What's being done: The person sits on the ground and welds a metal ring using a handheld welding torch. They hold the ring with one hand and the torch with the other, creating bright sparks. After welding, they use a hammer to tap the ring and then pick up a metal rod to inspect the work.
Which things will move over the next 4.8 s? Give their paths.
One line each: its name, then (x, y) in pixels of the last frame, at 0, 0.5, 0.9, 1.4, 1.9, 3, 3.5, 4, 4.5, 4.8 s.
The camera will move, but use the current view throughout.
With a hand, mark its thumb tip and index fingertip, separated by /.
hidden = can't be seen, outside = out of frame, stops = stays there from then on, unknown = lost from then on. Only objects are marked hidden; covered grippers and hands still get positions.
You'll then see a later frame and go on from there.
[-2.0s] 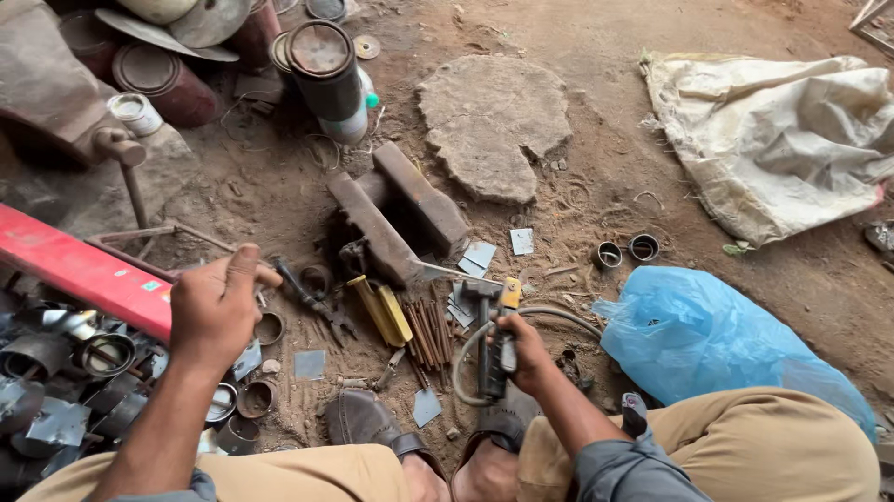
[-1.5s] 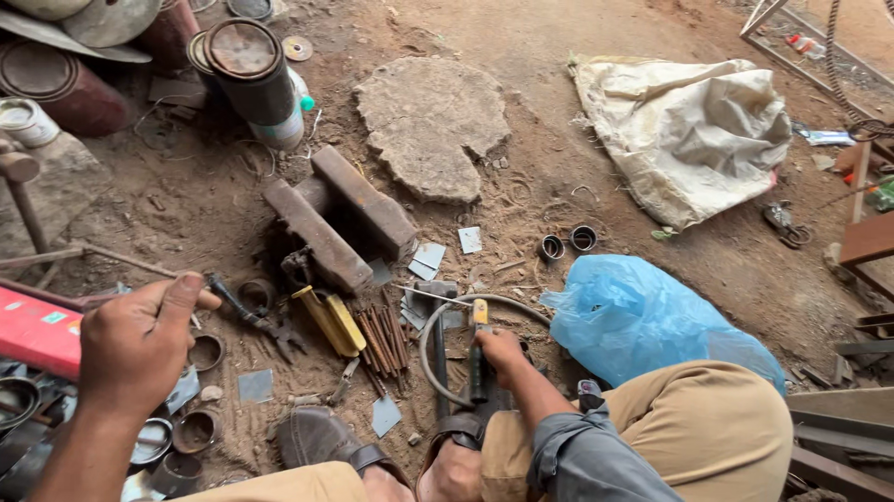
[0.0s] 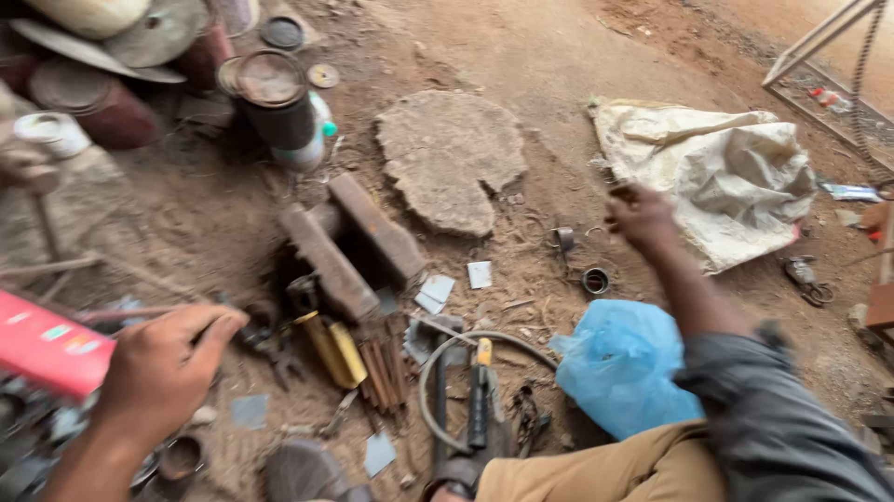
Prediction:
metal ring with drilled holes: hidden hidden hidden hidden hidden (273, 313) (317, 310) (333, 313) (310, 361) (343, 383)
left hand: (232, 322)/(233, 313) (194, 358)/(182, 352) (145, 411)/(161, 395) (177, 458)/(183, 442) (184, 446)/(184, 432) (261, 301)/(268, 302) (293, 298)/(289, 277) (308, 301)/(306, 285) (273, 353)/(302, 312) (311, 365)/(352, 330)
right hand: (608, 201)/(608, 193) (530, 355)/(532, 337) (461, 390)/(464, 371) (434, 392)/(438, 367) (470, 362)/(467, 339) (674, 366)/(652, 361) (600, 382)/(601, 379) (536, 401)/(537, 395) (567, 394)/(567, 383) (524, 382)/(518, 364)

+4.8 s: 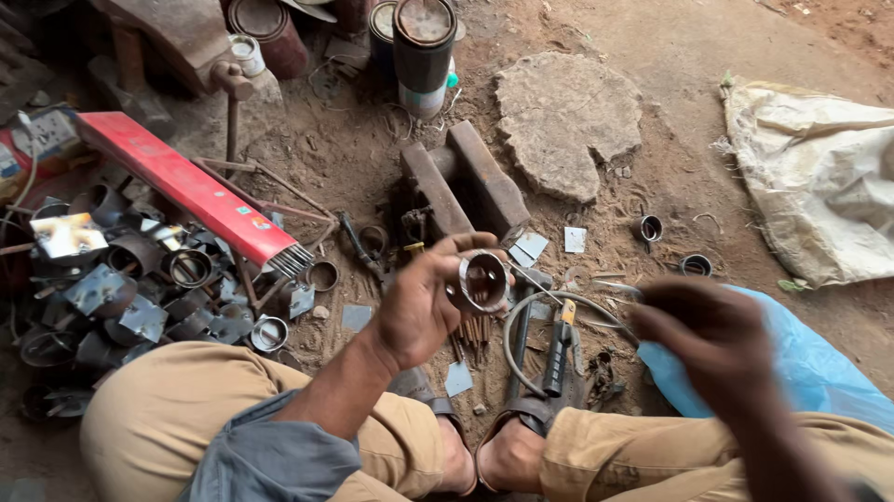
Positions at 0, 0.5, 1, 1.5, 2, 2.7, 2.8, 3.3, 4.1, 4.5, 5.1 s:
metal ring with drilled holes: (479, 282) (477, 301) (487, 295) (450, 262) (451, 263) (452, 266) (459, 270) (465, 279) (468, 287) (471, 288) (478, 289)
short rusty metal rod: hidden hidden hidden hidden hidden (542, 240) (546, 262) (513, 276) (512, 293) (507, 297) (502, 296)
small shiny metal insert: (619, 289) (498, 291) hidden hidden hidden hidden hidden hidden (465, 287) (469, 286) (474, 285)
left hand: (459, 259)/(490, 241) (459, 268)/(488, 256) (471, 290)/(482, 274) (441, 260)/(445, 245) (437, 265)/(442, 250) (441, 264)/(442, 251) (445, 267)/(445, 255) (452, 272)/(453, 261) (447, 278)/(455, 266) (456, 275)/(459, 266) (458, 273)/(463, 266)
right hand: (641, 314)/(635, 299) (501, 301)/(503, 286) (499, 299)/(499, 288) (485, 323)/(489, 325) (474, 306)/(485, 305) (580, 250)/(580, 246) (584, 273)/(587, 266) (562, 283)/(566, 280) (543, 300)/(544, 289) (529, 310)/(529, 296) (523, 311)/(525, 300)

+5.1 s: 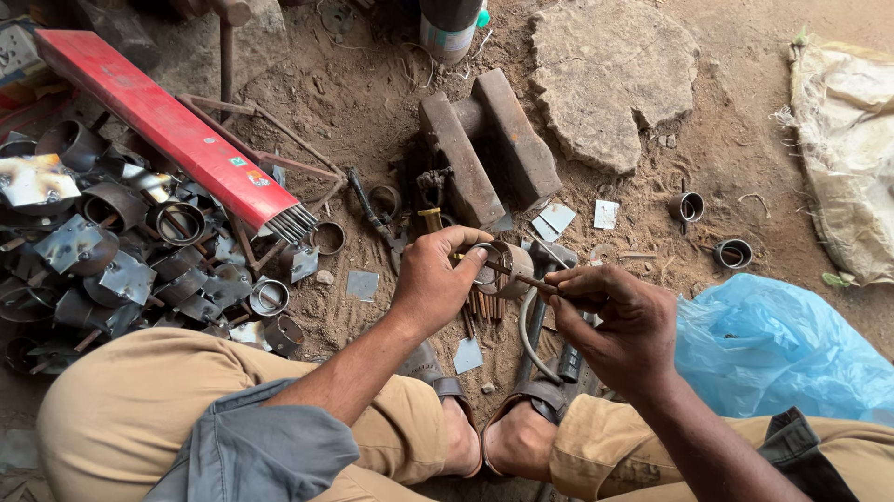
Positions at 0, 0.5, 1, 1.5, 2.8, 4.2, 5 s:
metal ring with drilled holes: (504, 269) (504, 270) (504, 270) (501, 270) (531, 248) (520, 261) (534, 279)
short rusty metal rod: (535, 283) (534, 285) (533, 285) (532, 285) (554, 252) (535, 270) (524, 279)
small shiny metal insert: (500, 265) (500, 266) (500, 266) (497, 267) (515, 250) (513, 260) (523, 278)
left hand: (482, 250)/(488, 241) (482, 250)/(487, 241) (482, 250)/(489, 243) (479, 258)/(486, 239) (498, 260)/(501, 235) (511, 304)/(514, 221) (527, 333)/(534, 243)
right hand: (558, 302)/(562, 290) (554, 302)/(563, 295) (556, 300)/(565, 296) (551, 300)/(562, 299) (612, 266)/(614, 252) (571, 292)/(573, 276) (562, 308)/(562, 293)

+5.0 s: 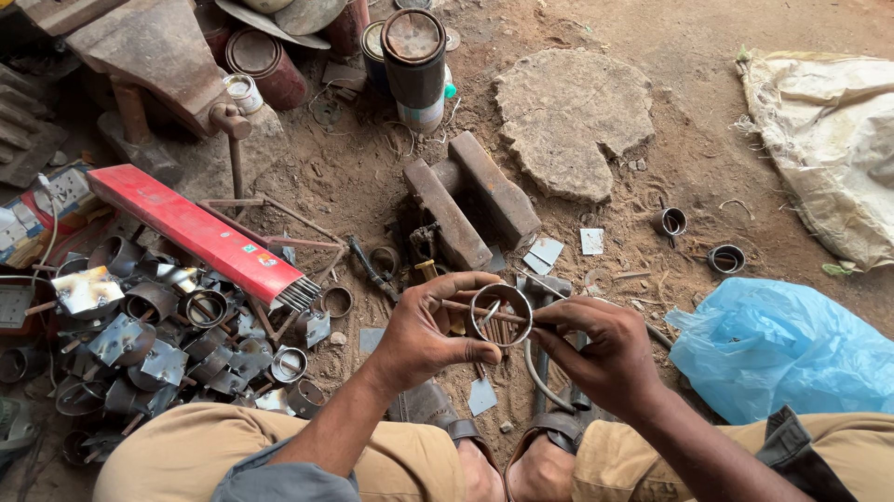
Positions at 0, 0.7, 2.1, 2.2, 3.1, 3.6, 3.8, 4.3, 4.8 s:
right hand: (535, 336)/(533, 322) (530, 343)/(526, 310) (531, 338)/(526, 310) (528, 340)/(524, 305) (538, 331)/(528, 312) stops

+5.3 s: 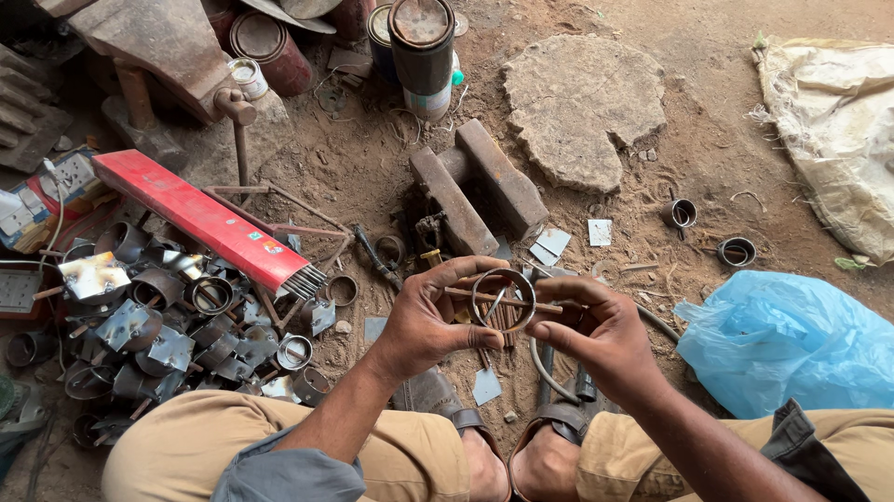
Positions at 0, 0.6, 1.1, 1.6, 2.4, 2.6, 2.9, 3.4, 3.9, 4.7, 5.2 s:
welding electrode holder with yellow head: (587, 379) (587, 379) (587, 379) (587, 379) (587, 379) (587, 379) (587, 379) (587, 379) (590, 319) (605, 329) (641, 252)
metal ring with drilled holes: (503, 301) (505, 302) (505, 302) (507, 305) (507, 320) (501, 296) (478, 230) (470, 209) (466, 216) stops
short rusty metal rod: (504, 300) (505, 301) (503, 301) (507, 305) (508, 321) (504, 299) (491, 228) (479, 209) (475, 216) stops
small shiny metal insert: (496, 303) (499, 301) (498, 302) (499, 307) (500, 324) (487, 279) (474, 231) (468, 212) (463, 219) hidden hidden
left hand: (498, 347)/(503, 265) (499, 348)/(504, 268) (499, 349)/(503, 267) (503, 353)/(507, 270) (506, 363)/(511, 281) (500, 339)/(505, 269) (483, 257)/(477, 202) (476, 232)/(470, 185) (473, 242)/(472, 191) (469, 238)/(458, 202) (475, 245)/(466, 219)
right hand: (541, 329)/(541, 291) (545, 322)/(541, 308) (545, 321)/(540, 305) (521, 355)/(540, 264) (516, 360)/(553, 243) (524, 355)/(555, 230) (547, 309)/(576, 233) (557, 325)/(584, 281) (575, 338)/(611, 312) (597, 338)/(597, 349) (644, 278)/(654, 274)

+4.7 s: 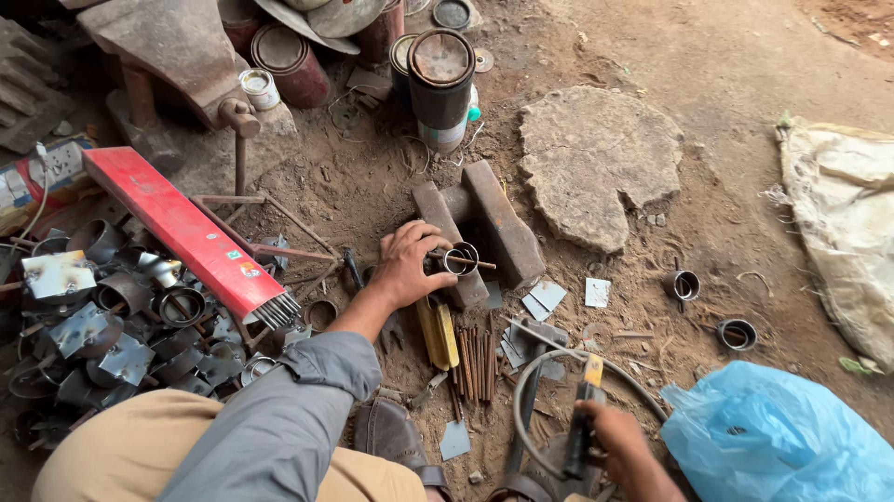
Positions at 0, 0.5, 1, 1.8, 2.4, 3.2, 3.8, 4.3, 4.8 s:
welding electrode holder with yellow head: (584, 416) (631, 357) (610, 323) (588, 314) (598, 313) (597, 317) (594, 313) (592, 312) (603, 306)
left hand: (459, 284)/(453, 245) (465, 291)/(459, 262) stops
right hand: (579, 404)/(578, 415) (636, 354)/(647, 350) (588, 336)/(606, 313) (555, 331)/(573, 320) (556, 327)/(572, 316) (564, 328)/(571, 315) (551, 327)/(568, 317) (554, 330)/(569, 315) (559, 327)/(584, 316)

